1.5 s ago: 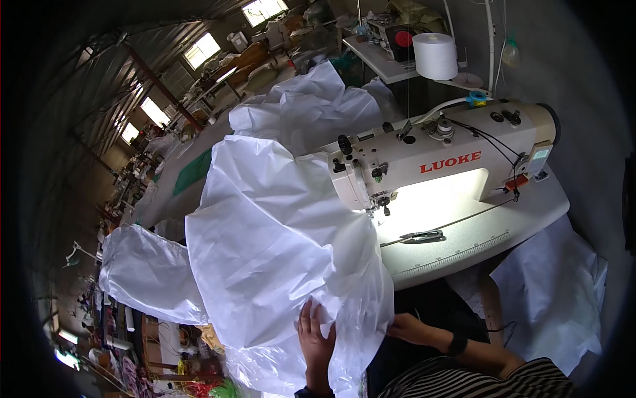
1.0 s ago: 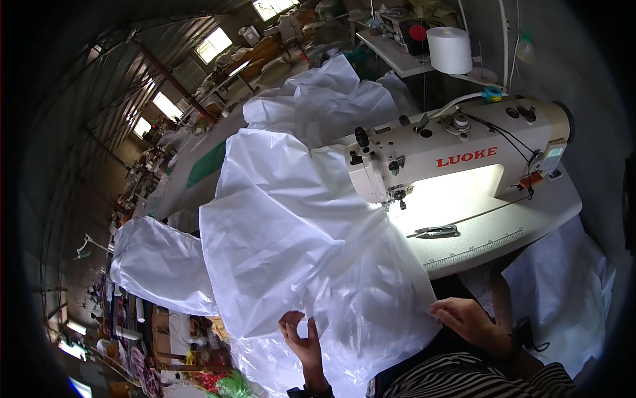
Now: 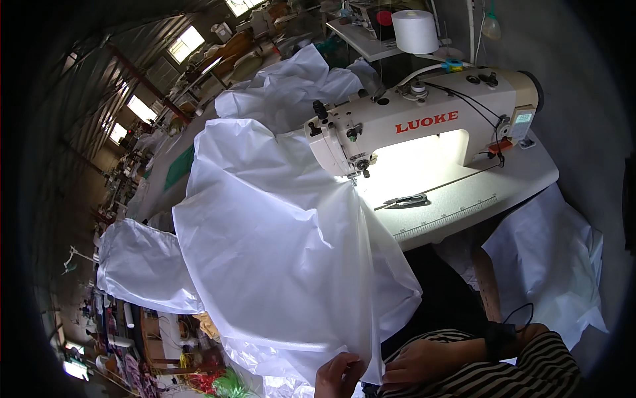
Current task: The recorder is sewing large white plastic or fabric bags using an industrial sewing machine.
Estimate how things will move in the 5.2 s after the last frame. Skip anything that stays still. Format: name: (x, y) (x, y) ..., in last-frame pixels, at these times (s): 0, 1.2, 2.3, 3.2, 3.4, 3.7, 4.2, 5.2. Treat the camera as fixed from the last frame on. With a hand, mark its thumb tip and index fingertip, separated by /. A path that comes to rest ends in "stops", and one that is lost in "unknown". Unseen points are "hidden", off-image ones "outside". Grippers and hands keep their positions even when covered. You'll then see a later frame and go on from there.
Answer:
large white woven bag: (288, 249) (283, 260) (271, 225) (271, 219) stops
clear plastic liner: (298, 360) (305, 370) (298, 330) (296, 304) (299, 310) stops
left hand: (360, 361)/(359, 357) (376, 356)/(375, 351) (379, 299)/(377, 300) (352, 280)/(343, 268) (348, 282)/(340, 276) (363, 281)/(349, 270) (352, 282)/(350, 283) (350, 286)/(345, 276)
right hand: (392, 388)/(386, 380) (398, 381)/(392, 379) (378, 252)/(373, 231) (362, 300)/(369, 296) (378, 309)/(374, 309) (393, 305)/(387, 305) (395, 304)/(397, 304) (392, 290)/(395, 289)

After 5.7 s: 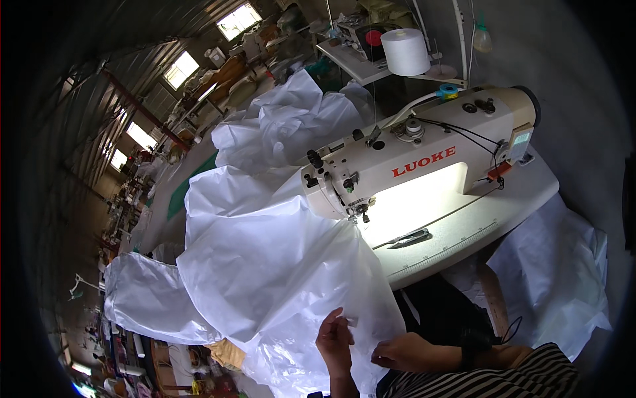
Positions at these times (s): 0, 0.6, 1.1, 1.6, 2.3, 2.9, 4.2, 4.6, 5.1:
left hand: (344, 321)/(341, 310) (376, 342)/(365, 329) (361, 344)/(349, 332) (367, 323)/(361, 313) (360, 323)/(360, 316) (376, 326)/(375, 323) (391, 326)/(389, 325) (399, 328)/(398, 326) (349, 295)/(334, 278)
right hand: (376, 364)/(377, 357) (390, 329)/(379, 336) (389, 331)/(379, 338) (389, 350)/(388, 351) (372, 356)/(376, 351) (398, 343)/(408, 336) (378, 321)/(370, 323) (384, 291)/(382, 269) (391, 306)/(386, 281)

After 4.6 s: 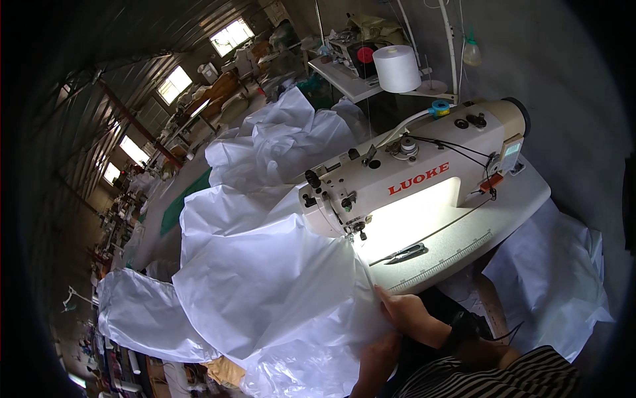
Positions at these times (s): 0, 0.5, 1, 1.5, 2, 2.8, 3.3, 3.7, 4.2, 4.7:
large white woven bag: (273, 281) (272, 279) (266, 279) (265, 279) (266, 276) (263, 276) (265, 275) (263, 275) (269, 273) (251, 274)
clear plastic liner: (303, 363) (307, 362) (303, 360) (301, 356) (305, 351) (302, 351) (301, 352) (308, 352) (307, 356) (255, 311)
left hand: (399, 340)/(399, 339) (348, 311)/(332, 295) (326, 268)/(314, 253) (354, 289)/(355, 272) (354, 255)/(342, 244) (359, 262)/(340, 244) (361, 267)/(341, 245) (353, 265)/(339, 245) (345, 379)/(342, 379) (324, 393)/(320, 387)
right hand: (383, 305)/(379, 284) (389, 320)/(384, 295) (361, 269)/(359, 256) (369, 277)/(365, 265) (367, 272)/(364, 261) (366, 225)/(370, 235) (375, 236)/(376, 239) (385, 263)/(388, 263) (372, 336)/(360, 327) (279, 301)/(278, 285)

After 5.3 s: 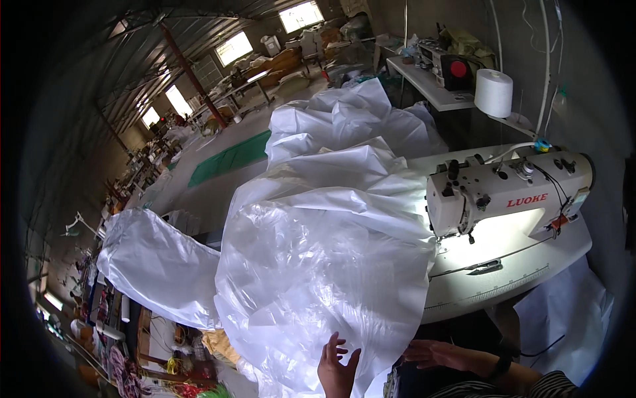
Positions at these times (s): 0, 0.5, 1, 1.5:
large white woven bag: (333, 244) (341, 250) (343, 273) (329, 275)
clear plastic liner: (318, 284) (327, 294) (279, 329) (308, 323)
left hand: (361, 357)/(333, 333) (229, 348)/(228, 347) (121, 374)/(118, 366) (206, 382)/(207, 378)
right hand: (429, 345)/(411, 345) (428, 355)/(426, 353) (381, 345)/(373, 332) (417, 322)/(414, 315)

